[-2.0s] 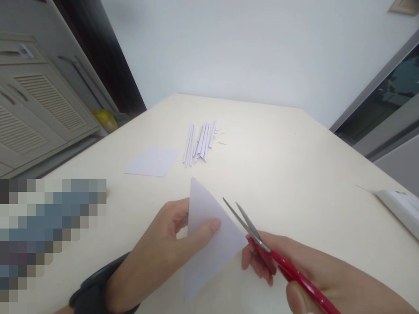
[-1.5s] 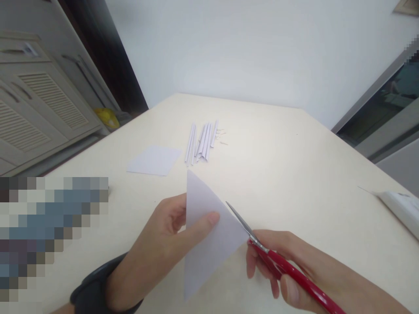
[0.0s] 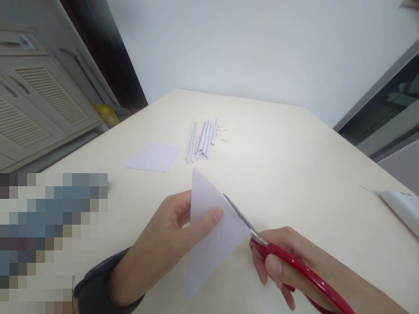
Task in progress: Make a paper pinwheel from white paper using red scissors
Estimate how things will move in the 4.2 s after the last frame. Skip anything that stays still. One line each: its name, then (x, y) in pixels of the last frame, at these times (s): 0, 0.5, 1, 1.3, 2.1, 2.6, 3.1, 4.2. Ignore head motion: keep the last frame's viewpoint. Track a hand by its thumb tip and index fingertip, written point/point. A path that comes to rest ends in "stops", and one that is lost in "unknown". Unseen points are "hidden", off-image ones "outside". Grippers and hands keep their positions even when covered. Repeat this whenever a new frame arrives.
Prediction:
folded white paper triangle: (211, 233) (212, 233) (211, 234) (211, 234) (218, 245) (220, 248) (220, 247) (220, 251)
left hand: (224, 212)/(221, 220) (226, 211)/(223, 219) (226, 209)/(226, 215) (226, 211)/(226, 218) (231, 225)/(229, 237) (232, 226)/(232, 235) (231, 227)/(231, 237) (228, 214)/(234, 226)
right hand: (261, 261)/(264, 282) (256, 263)/(272, 280) (253, 263)/(278, 284) (253, 259)/(279, 287) (263, 272)/(270, 287) (257, 262)/(273, 283) (247, 264)/(271, 285) (248, 272)/(281, 288)

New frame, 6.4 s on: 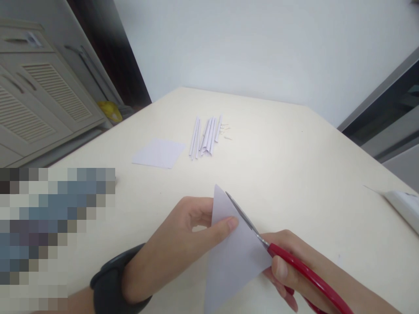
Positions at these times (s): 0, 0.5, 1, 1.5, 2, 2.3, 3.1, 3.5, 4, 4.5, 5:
folded white paper triangle: (232, 256) (233, 258) (235, 263) (236, 264) (237, 266) (236, 263) (241, 271) (241, 272) (242, 272) (248, 280) (247, 280)
left hand: (240, 221)/(243, 241) (235, 218)/(240, 242) (239, 221)/(242, 249) (239, 221)/(240, 250) (236, 219)/(241, 247) (235, 213)/(235, 243) (235, 221)/(227, 253) (237, 221)/(230, 252) (235, 214)/(226, 248) (237, 222)/(224, 255) (237, 221)/(226, 255)
right hand: (262, 263)/(266, 283) (255, 273)/(286, 286) (261, 268)/(275, 287) (257, 269)/(282, 289) (267, 259)/(279, 288) (267, 265)/(273, 283) (266, 266)/(261, 276) (262, 266)/(261, 285) (262, 265)/(265, 290) (257, 267)/(257, 278) (250, 272)/(257, 295)

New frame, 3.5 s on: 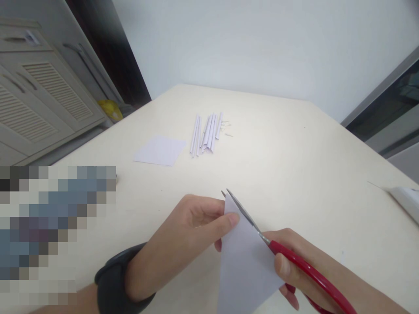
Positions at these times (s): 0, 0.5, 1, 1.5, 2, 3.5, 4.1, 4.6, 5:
red scissors: (275, 248) (277, 249) (275, 249) (275, 249) (273, 249) (280, 229) (290, 211) (301, 192) (300, 197)
folded white paper triangle: (244, 268) (245, 268) (251, 276) (250, 276) (248, 274) (251, 273) (253, 249) (249, 242) (257, 241)
left hand: (239, 217)/(233, 249) (237, 211)/(229, 245) (239, 219)/(226, 251) (239, 217)/(229, 251) (240, 217)/(228, 251) (242, 218)/(236, 253) (254, 247)/(248, 258) (242, 220)/(252, 224) (236, 231)/(251, 243)
right hand: (265, 262)/(264, 280) (265, 261)/(269, 286) (260, 263)/(259, 274) (253, 268)/(260, 291) (258, 265)/(273, 283) (274, 240)/(275, 257) (265, 238)/(275, 236) (281, 200)/(285, 215) (275, 217)/(279, 213)

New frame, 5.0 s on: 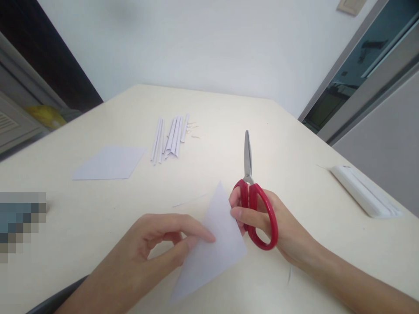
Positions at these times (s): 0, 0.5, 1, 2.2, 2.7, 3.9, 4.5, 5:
red scissors: (250, 192) (252, 186) (249, 192) (254, 188) (252, 186) (229, 228) (231, 231) (233, 228)
folded white paper triangle: (213, 243) (213, 208) (210, 223) (214, 212) (182, 295) (200, 294) (204, 294) (204, 290)
left hand: (195, 238)/(210, 246) (182, 223)/(197, 220) (184, 223)/(177, 246) (207, 277)/(229, 254) (189, 226)/(194, 247) (203, 228)/(199, 217) (208, 233)/(197, 246) (203, 231)/(193, 244)
right hand: (228, 215)/(234, 211) (236, 191)/(238, 205) (227, 215)/(232, 205) (230, 214)/(236, 204) (235, 205)/(242, 213) (199, 288)/(219, 250) (203, 283)/(225, 254) (204, 280)/(227, 253)

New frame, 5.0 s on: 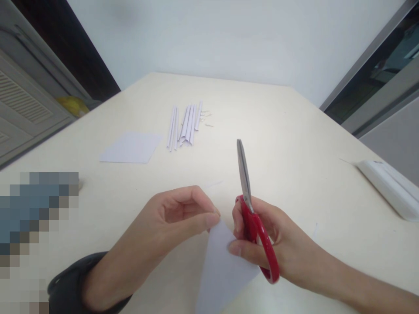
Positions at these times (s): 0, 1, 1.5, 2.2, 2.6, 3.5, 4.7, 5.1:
red scissors: (251, 215) (250, 225) (256, 223) (246, 239) (244, 238) (253, 225) (245, 238) (246, 239)
left hand: (221, 214)/(212, 225) (218, 207)/(208, 224) (211, 203)/(204, 225) (217, 209)/(214, 229) (216, 212)/(214, 229) (217, 209)/(212, 229) (213, 209)/(207, 234) (215, 211)/(208, 235)
right hand: (223, 260)/(245, 238) (246, 240)/(251, 257) (285, 265)/(261, 255) (223, 259)/(241, 266) (224, 257)/(251, 271) (239, 245)/(259, 254) (221, 263)/(252, 268) (222, 261)/(257, 266)

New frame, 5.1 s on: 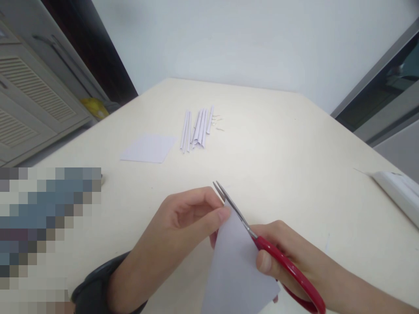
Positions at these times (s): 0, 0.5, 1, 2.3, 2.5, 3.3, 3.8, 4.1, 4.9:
red scissors: (261, 242) (265, 224) (274, 204) (281, 197) (287, 189) (264, 213) (264, 218) (267, 220) (266, 224)
folded white paper triangle: (236, 271) (229, 259) (227, 229) (233, 205) (237, 199) (225, 259) (233, 261) (234, 256) (227, 268)
left hand: (231, 213)/(226, 235) (229, 203)/(224, 218) (243, 235)/(249, 214) (245, 225)/(246, 246) (245, 231)/(251, 244) (222, 218)/(255, 221) (231, 202)/(233, 192) (239, 212)/(236, 215) (237, 211)/(238, 222)
right hand: (239, 262)/(271, 271) (242, 260)/(263, 251) (249, 227)/(259, 230) (255, 212)/(266, 218) (258, 205)/(268, 210) (243, 247)/(248, 236) (246, 244)/(255, 241) (247, 242)/(254, 243) (247, 243)/(253, 246)

